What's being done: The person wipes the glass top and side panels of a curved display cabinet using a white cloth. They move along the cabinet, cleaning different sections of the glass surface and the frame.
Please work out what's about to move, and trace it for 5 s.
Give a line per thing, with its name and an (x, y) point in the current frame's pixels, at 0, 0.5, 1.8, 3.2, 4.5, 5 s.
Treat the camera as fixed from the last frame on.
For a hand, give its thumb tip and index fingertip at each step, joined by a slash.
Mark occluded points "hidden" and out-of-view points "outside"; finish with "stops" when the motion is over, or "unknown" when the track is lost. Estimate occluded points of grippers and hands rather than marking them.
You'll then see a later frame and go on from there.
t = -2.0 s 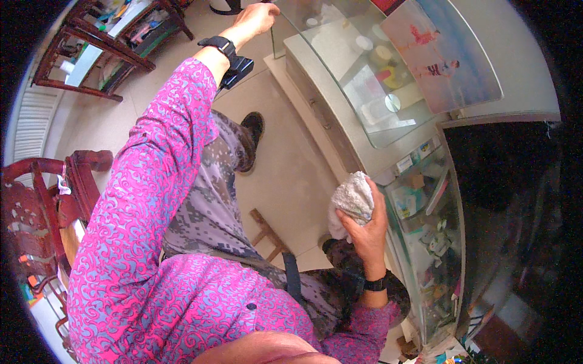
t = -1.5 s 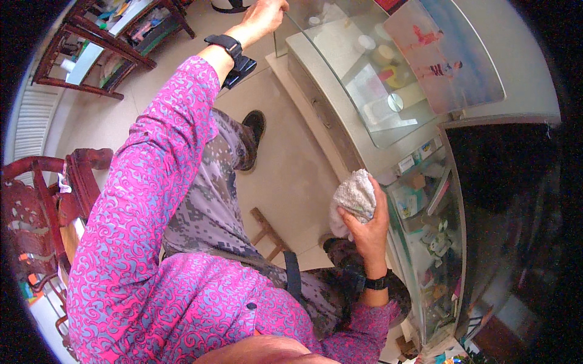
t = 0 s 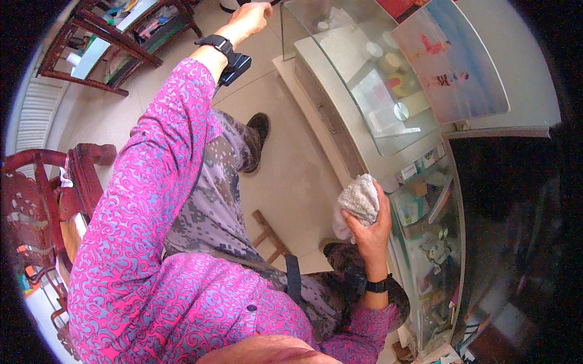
left hand: (257, 18)/(265, 14) (290, 11)/(294, 9) (287, 13)/(296, 13) (286, 12)/(293, 8) (280, 10)/(289, 7) (286, 10)/(294, 9)

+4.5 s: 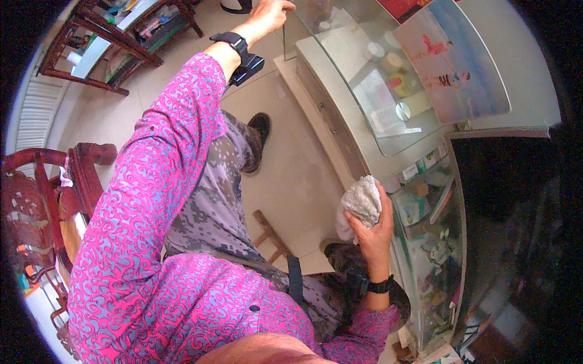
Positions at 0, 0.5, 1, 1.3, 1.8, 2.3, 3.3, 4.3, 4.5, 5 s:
white cleaning cloth: (360, 205) (362, 204) (363, 205) (375, 190) (390, 81) (373, 99) (333, 144) (333, 197) (331, 199) (328, 195)
left hand: (282, 9)/(290, 7) (288, 10)/(295, 9) (286, 9)/(291, 11) outside outside/(304, 3) outside (335, 15)/(326, 17) (306, 30)/(319, 29) (311, 30)/(323, 32) (317, 34)/(325, 32)
right hand: (347, 214)/(375, 182) (349, 214)/(377, 182) (350, 215)/(378, 182) (361, 201)/(393, 170) (377, 86)/(402, 69) (285, 53)/(287, 28) (337, 162)/(331, 128) (327, 217)/(337, 181) (325, 220)/(335, 183) (323, 216)/(332, 178)

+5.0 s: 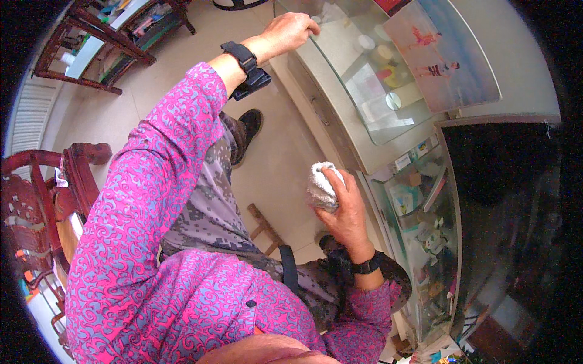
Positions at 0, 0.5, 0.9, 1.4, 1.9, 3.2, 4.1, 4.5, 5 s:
white cleaning cloth: (322, 186) (323, 188) (322, 188) (324, 191) (325, 189) (326, 190) (349, 181) (353, 179) (368, 114)
left hand: (309, 30)/(316, 27) (281, 12)/(289, 9) (286, 4)/(287, 8) (305, 27)/(312, 29) (309, 26)/(314, 28) (304, 28)/(311, 28) (341, 78)/(344, 72) (341, 124)/(360, 122) (328, 115)/(328, 111)
right hand: (318, 206)/(326, 169) (319, 208)/(327, 172) (318, 209)/(326, 171) (321, 212)/(329, 174) (320, 212)/(328, 174) (321, 210)/(329, 174) (341, 201)/(356, 166) (344, 196)/(364, 163) (359, 133)/(380, 102)

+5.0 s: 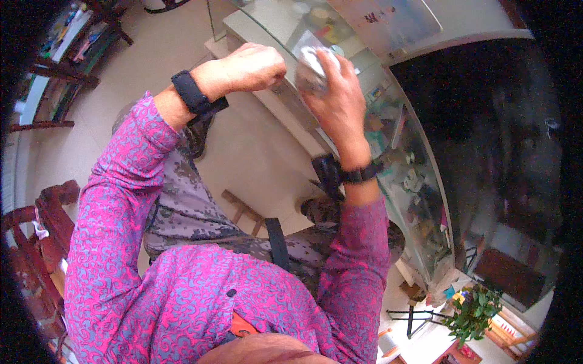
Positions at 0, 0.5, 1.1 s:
white cleaning cloth: (312, 69) (330, 93) (315, 79)
left hand: (272, 80)/(272, 77) (271, 72)/(265, 67) (269, 73)/(264, 69)
right hand: (307, 89)/(321, 55) (334, 108)/(337, 81) (316, 95)/(321, 64)

